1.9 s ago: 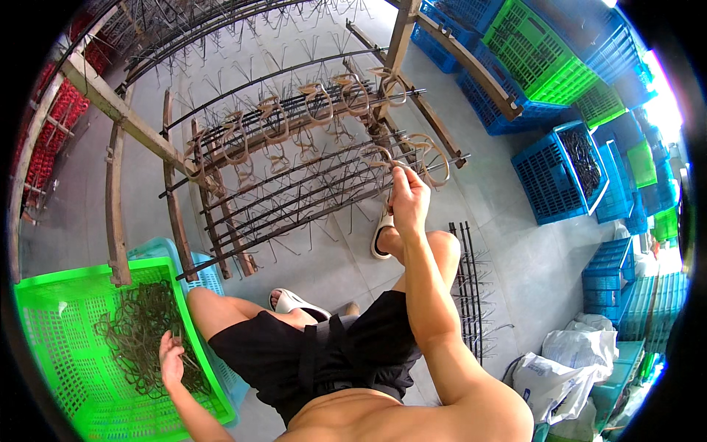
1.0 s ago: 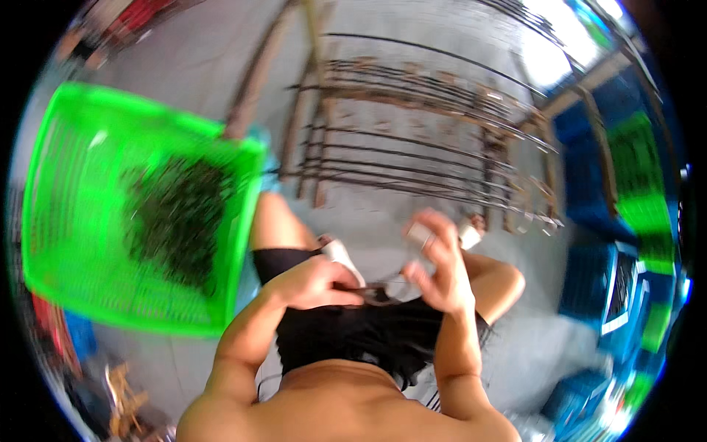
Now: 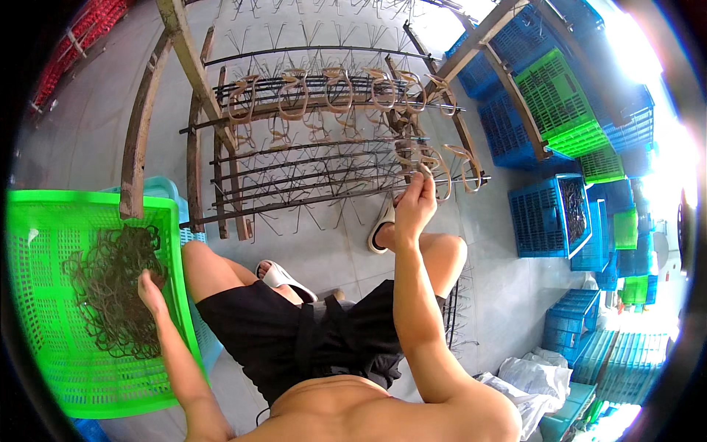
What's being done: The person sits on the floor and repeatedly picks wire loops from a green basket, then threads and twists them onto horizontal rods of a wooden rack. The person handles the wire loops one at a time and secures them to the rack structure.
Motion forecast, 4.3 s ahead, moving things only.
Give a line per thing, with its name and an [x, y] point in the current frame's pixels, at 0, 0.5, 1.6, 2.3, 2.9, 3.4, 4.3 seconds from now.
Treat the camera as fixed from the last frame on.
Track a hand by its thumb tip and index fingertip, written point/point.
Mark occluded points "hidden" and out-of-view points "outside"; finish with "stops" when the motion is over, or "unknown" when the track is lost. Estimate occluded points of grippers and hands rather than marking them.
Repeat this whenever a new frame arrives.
brown eyeglass-shaped loop: [412, 166] [399, 168] [389, 169] [388, 186] stops
brown eyeglass-shaped loop: hidden hidden [144, 292] [374, 176] [352, 175] [342, 180] [344, 192]
brown eyeglass-shaped loop: hidden hidden hidden hidden hidden [151, 264] [207, 278]
left hand: [143, 272]/[148, 271] [149, 278]/[144, 275] [138, 292]/[138, 288] [161, 271]/[150, 273] [140, 274]/[143, 273] [142, 271]/[153, 279] [221, 306]/[219, 290]
right hand: [418, 177]/[411, 177] [410, 170]/[401, 179] [392, 175]/[388, 172] [394, 200]/[386, 202] [364, 179]/[354, 174] [354, 182]/[347, 181] [223, 303]/[224, 262]

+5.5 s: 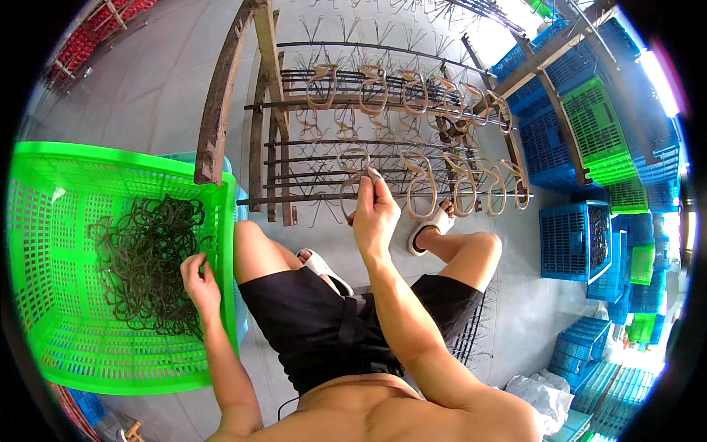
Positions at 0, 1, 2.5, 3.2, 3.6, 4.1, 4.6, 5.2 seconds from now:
brown eyeglass-shaped loop: [356, 177] [357, 182] [370, 211] stops
brown eyeglass-shaped loop: [201, 250] [205, 258] [311, 181] [296, 187] [305, 186] [327, 224] [318, 210] [318, 210]
brown eyeglass-shaped loop: hidden hidden hidden [172, 251] [183, 257] [159, 281] [210, 275] [535, 196]
black rod with wire prongs: [387, 196] [387, 196] [387, 196] [387, 196] [387, 196] [397, 203] [405, 190] [405, 190]
left hand: [205, 266]/[201, 254] [204, 269]/[197, 264] [190, 286]/[184, 275] [180, 252]/[175, 255] [188, 255]/[190, 255] [153, 279]/[152, 272] [177, 270]/[180, 254] [156, 248]/[149, 239]
right hand: [365, 182]/[362, 181] [368, 186]/[365, 184] [328, 183]/[317, 186] [303, 190]/[304, 182] [311, 187]/[307, 186] [315, 245]/[321, 248] [242, 298]/[236, 281] [539, 195]/[537, 190]

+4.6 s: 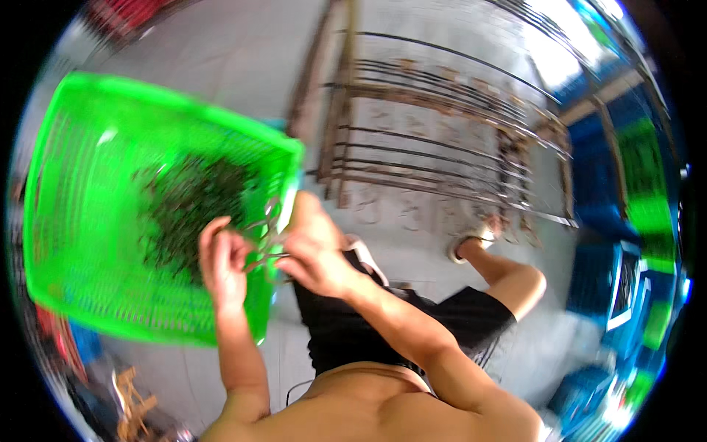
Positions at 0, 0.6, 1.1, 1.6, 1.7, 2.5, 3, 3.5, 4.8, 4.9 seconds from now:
brown eyeglass-shaped loop: [265, 235] [556, 200] [553, 184] [550, 181] [550, 181] [544, 179] [546, 177] [553, 188] stops
brown eyeglass-shaped loop: hidden hidden hidden hidden hidden [232, 214] [248, 216] [400, 276] [524, 178] [525, 178]
left hand: [221, 236]/[225, 222] [194, 219]/[187, 210] [215, 232]/[218, 231] [219, 238]/[230, 241] [222, 238]/[233, 241] [227, 228]/[235, 232] [226, 235]/[233, 227] [373, 250]/[381, 250] [227, 214]/[208, 202] [225, 210]/[210, 207]
right hand: [283, 269]/[279, 251] [562, 200]/[560, 195] [558, 192]/[556, 187] [556, 188]/[554, 185] [557, 187]/[554, 184] [551, 187]/[547, 182] [553, 186]/[549, 181] [422, 265]/[413, 257] [536, 186]/[534, 180] unknown

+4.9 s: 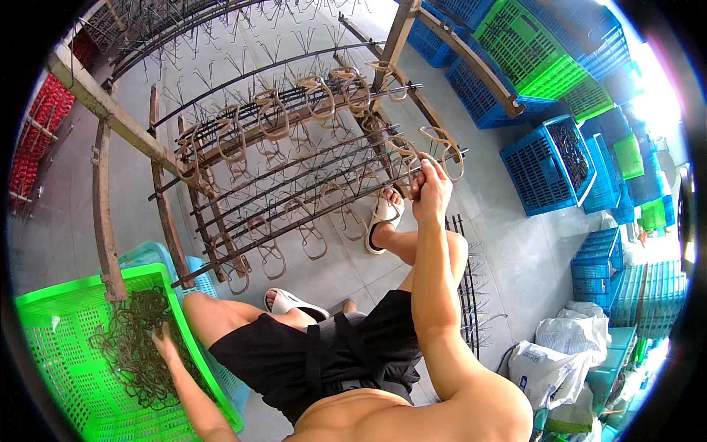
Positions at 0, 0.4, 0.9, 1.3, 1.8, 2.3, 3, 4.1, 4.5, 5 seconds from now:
brown eyeglass-shaped loop: [408, 159] [411, 158] [398, 159] [407, 156] [410, 173] stops
brown eyeglass-shaped loop: hidden hidden hidden [167, 339] [245, 314] [392, 164] [375, 173] [369, 176] [377, 189] [377, 189]
brown eyeglass-shaped loop: hidden hidden hidden hidden hidden hidden hidden [162, 347] [241, 369] [333, 210]
left hand: [164, 325]/[154, 326] [163, 327]/[162, 324] [163, 328]/[165, 326] [158, 339]/[159, 333] [246, 336]/[243, 333] [172, 322]/[171, 325] [176, 344]/[176, 339] [155, 367]/[158, 360] [224, 362]/[229, 356] [147, 312]/[147, 326]

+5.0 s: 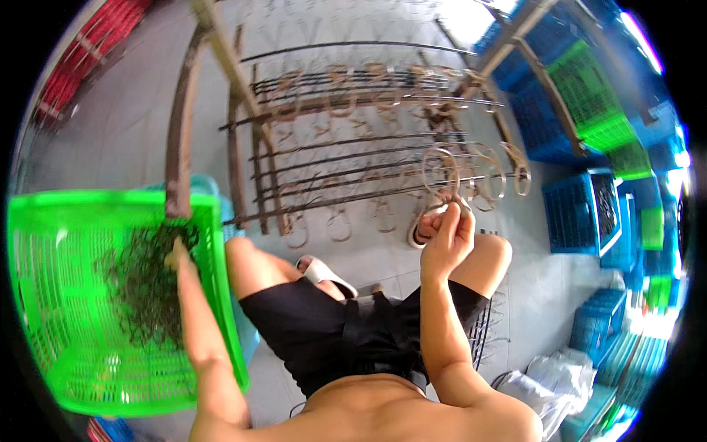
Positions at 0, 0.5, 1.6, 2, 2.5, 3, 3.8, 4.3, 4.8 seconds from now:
brown eyeglass-shaped loop: [442, 180] [427, 167] [417, 184] stops
brown eyeglass-shaped loop: hidden [178, 254] [270, 313] [352, 222] [378, 178] [351, 179] [364, 181] stops
brown eyeglass-shaped loop: hidden hidden hidden hidden hidden [202, 276] [197, 264] [238, 256] [251, 259]
left hand: [176, 237]/[169, 253] [167, 253]/[171, 248] [251, 313]/[249, 313] [175, 239]/[165, 235] [180, 243]/[185, 251] [197, 275]/[191, 272] [179, 277]/[187, 270] [208, 274]/[222, 271] [221, 272]/[234, 269]
right hand: [452, 206]/[451, 198] [440, 171]/[430, 176] [343, 246]/[354, 214] [384, 222]/[375, 206] [393, 184]/[383, 195] [363, 183]/[360, 172] [376, 184]/[368, 182] [379, 192]/[368, 195] [375, 188]/[364, 195]

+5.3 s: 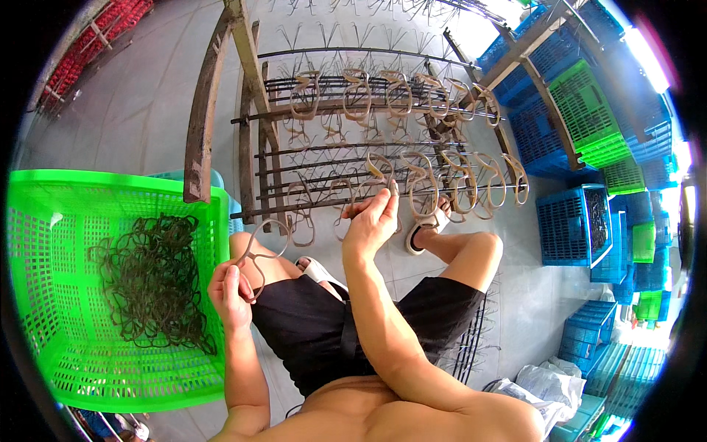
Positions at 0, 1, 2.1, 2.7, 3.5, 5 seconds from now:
brown eyeglass-shaped loop: [379, 177] [362, 182] [375, 195] stops
brown eyeglass-shaped loop: [260, 254] [274, 253] [321, 188] [321, 185] [317, 195] [319, 208]
left hand: [231, 266]/[242, 263] [244, 267]/[256, 265] [297, 203]/[302, 195] [296, 202]/[301, 202] [298, 211]/[302, 209] [277, 204]/[272, 195]
right hand: [388, 191]/[378, 186] [374, 190]/[370, 182] [336, 194]/[327, 201] [340, 187]/[330, 194] [338, 195]/[331, 198] [421, 291]/[412, 285]

